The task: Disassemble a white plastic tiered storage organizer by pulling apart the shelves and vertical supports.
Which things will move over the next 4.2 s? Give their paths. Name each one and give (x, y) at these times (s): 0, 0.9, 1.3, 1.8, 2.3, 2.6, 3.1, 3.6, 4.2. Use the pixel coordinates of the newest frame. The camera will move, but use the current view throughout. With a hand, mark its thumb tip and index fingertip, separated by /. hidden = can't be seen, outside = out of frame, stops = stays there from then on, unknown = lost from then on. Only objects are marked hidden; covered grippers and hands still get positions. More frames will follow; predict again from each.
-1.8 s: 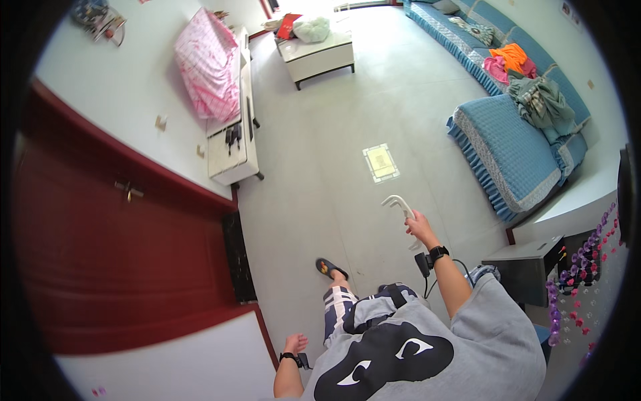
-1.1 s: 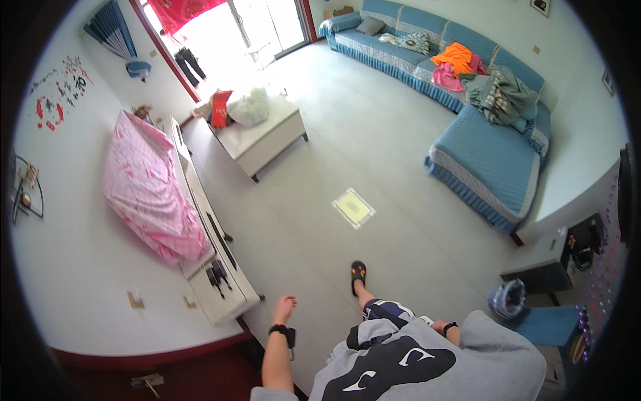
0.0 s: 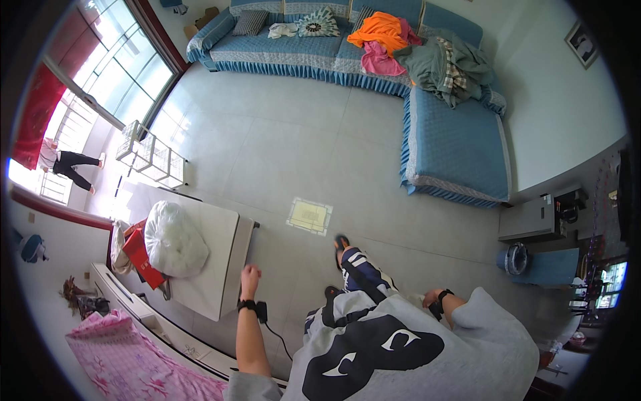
white plastic tiered storage rack: (153, 156) (153, 156) (153, 156) (153, 156) (147, 156) (141, 155) (142, 151) (155, 139) (185, 156)
white U-shaped plastic handle: (406, 281) (212, 132) (178, 179) (163, 205) (151, 195) stops
left hand: (254, 258)/(257, 257) (206, 136)/(199, 131) (170, 179)/(175, 181) (149, 198)/(156, 204) (170, 186)/(178, 192) (170, 164)/(172, 168) (197, 146)/(201, 147) (151, 149)/(154, 148) (168, 155)/(176, 157)
right hand: (423, 310)/(426, 309) (205, 124)/(197, 127) (159, 116)/(155, 115) (142, 118)/(143, 113) (132, 140)/(140, 141) (126, 136)/(133, 135) (127, 129)/(133, 129) (137, 124)/(142, 123) (142, 144)/(146, 144)

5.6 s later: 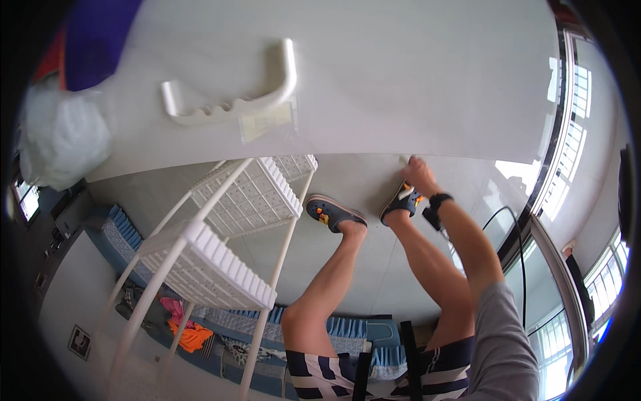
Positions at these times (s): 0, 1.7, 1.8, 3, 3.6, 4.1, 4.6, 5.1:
white plastic tiered storage rack: (220, 241) (183, 289) (174, 292) (62, 270) (32, 212) (25, 180) hidden hidden
left hand: (175, 358)/(141, 334) (168, 371)/(184, 359) (168, 372)/(184, 359) (82, 322)/(80, 314) (47, 270)/(42, 265) (34, 229)/(31, 222) unknown
right hand: (396, 187)/(404, 178) (76, 275)/(116, 265) (73, 282)/(111, 278) unknown

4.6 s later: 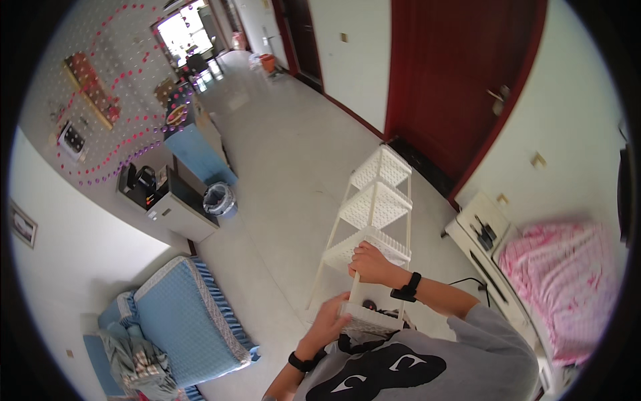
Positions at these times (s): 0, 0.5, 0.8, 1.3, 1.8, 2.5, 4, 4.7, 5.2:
white plastic tiered storage rack: (369, 236) (347, 131) (339, 113) (300, 72) (267, 59) (230, 54) (177, 61) (175, 79) (175, 78)
left hand: (348, 309)/(342, 292) (326, 177)/(320, 175) (303, 125)/(303, 126) (294, 73)/(289, 76) (270, 59)/(264, 61) (233, 51)/(230, 54) (193, 72)/(187, 71) (190, 91)/(179, 91) (172, 88)/(169, 92)
right hand: (355, 270)/(363, 271) (338, 160)/(345, 160) (320, 124)/(332, 121) (302, 75)/(307, 78) (271, 60)/(272, 64) (238, 53)/(238, 55) (180, 56)/(181, 54) (181, 70)/(180, 71) (186, 76)/(187, 78)

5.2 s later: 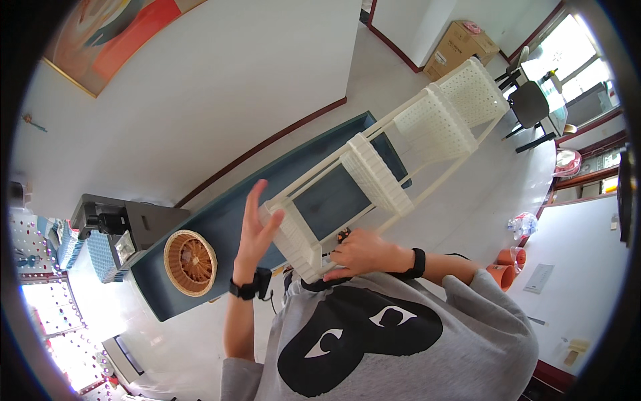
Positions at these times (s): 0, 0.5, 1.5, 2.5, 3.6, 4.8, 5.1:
white plastic tiered storage rack: (381, 170) (383, 166) (376, 177) (372, 180) (371, 198) (362, 173) (364, 169)
left hand: (277, 208)/(270, 193) (284, 223)/(273, 195) (286, 233)/(268, 206) (272, 234)/(259, 211) (263, 234)/(250, 214) (297, 267)/(275, 227) (297, 262)/(286, 245)
right hand: (328, 276)/(347, 256) (274, 217)/(273, 188) (264, 224)/(284, 214) (301, 255)/(297, 232) (307, 297)/(314, 281) (290, 261)/(305, 244) (307, 271)/(318, 257)

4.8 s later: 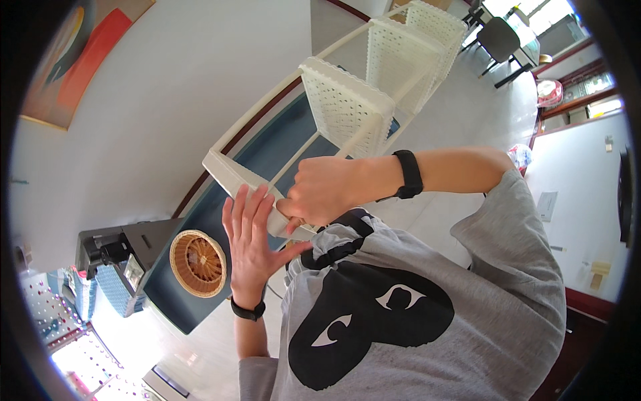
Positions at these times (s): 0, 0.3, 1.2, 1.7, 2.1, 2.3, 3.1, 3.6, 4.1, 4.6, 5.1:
white plastic tiered storage rack: (346, 115) (346, 109) (340, 101) (331, 80) (371, 62) (438, 92) (479, 184) (472, 189) (450, 214) (420, 255) (324, 276)
left hand: (303, 229)/(270, 190) (301, 222)/(285, 205) (257, 222)/(228, 192) (239, 192)/(238, 184) (301, 133)/(283, 111) (349, 119)/(347, 91) (434, 151)/(441, 139) (460, 223)/(468, 202) (454, 290)/(443, 280) (410, 327)/(410, 320) (336, 315)/(332, 316)
right hand: (295, 224)/(305, 202) (314, 229)/(322, 211) (296, 181)/(322, 146) (279, 126)/(317, 110) (496, 52)/(486, 67) (528, 95)/(523, 91) (545, 210)/(541, 190) (517, 204)/(510, 192) (503, 209)/(497, 200) (461, 194)/(459, 182) (458, 225)/(449, 200)

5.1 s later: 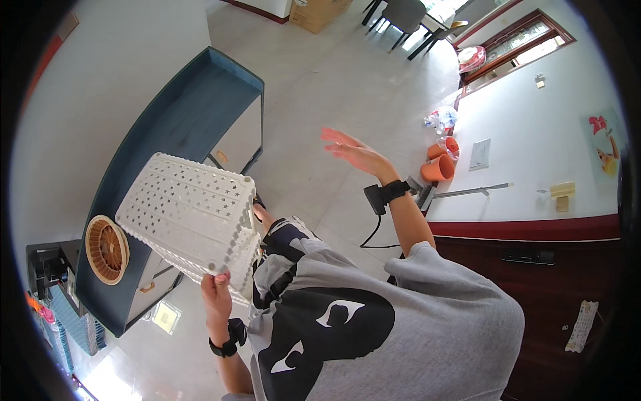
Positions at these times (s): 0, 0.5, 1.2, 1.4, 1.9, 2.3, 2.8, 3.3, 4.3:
white plastic tiered storage rack: (195, 226) (191, 242) (163, 250) (155, 265) (154, 261) (149, 254) (149, 244) (148, 237) (147, 235)
left hand: (214, 270)/(219, 278) (208, 304)/(217, 300) (172, 294)/(190, 299) (163, 300)/(181, 307) (154, 292)/(171, 297) (162, 279)/(177, 285) (169, 268)/(188, 279) (168, 268)/(185, 278) (167, 259)/(187, 271)
right hand: (334, 143)/(324, 127) (295, 165)/(291, 143) (247, 131)/(260, 128) (247, 129)/(260, 117) (249, 102)/(259, 97) (260, 98)/(268, 98) (260, 112)/(265, 105) (290, 108)/(295, 100) (302, 64)/(278, 73)

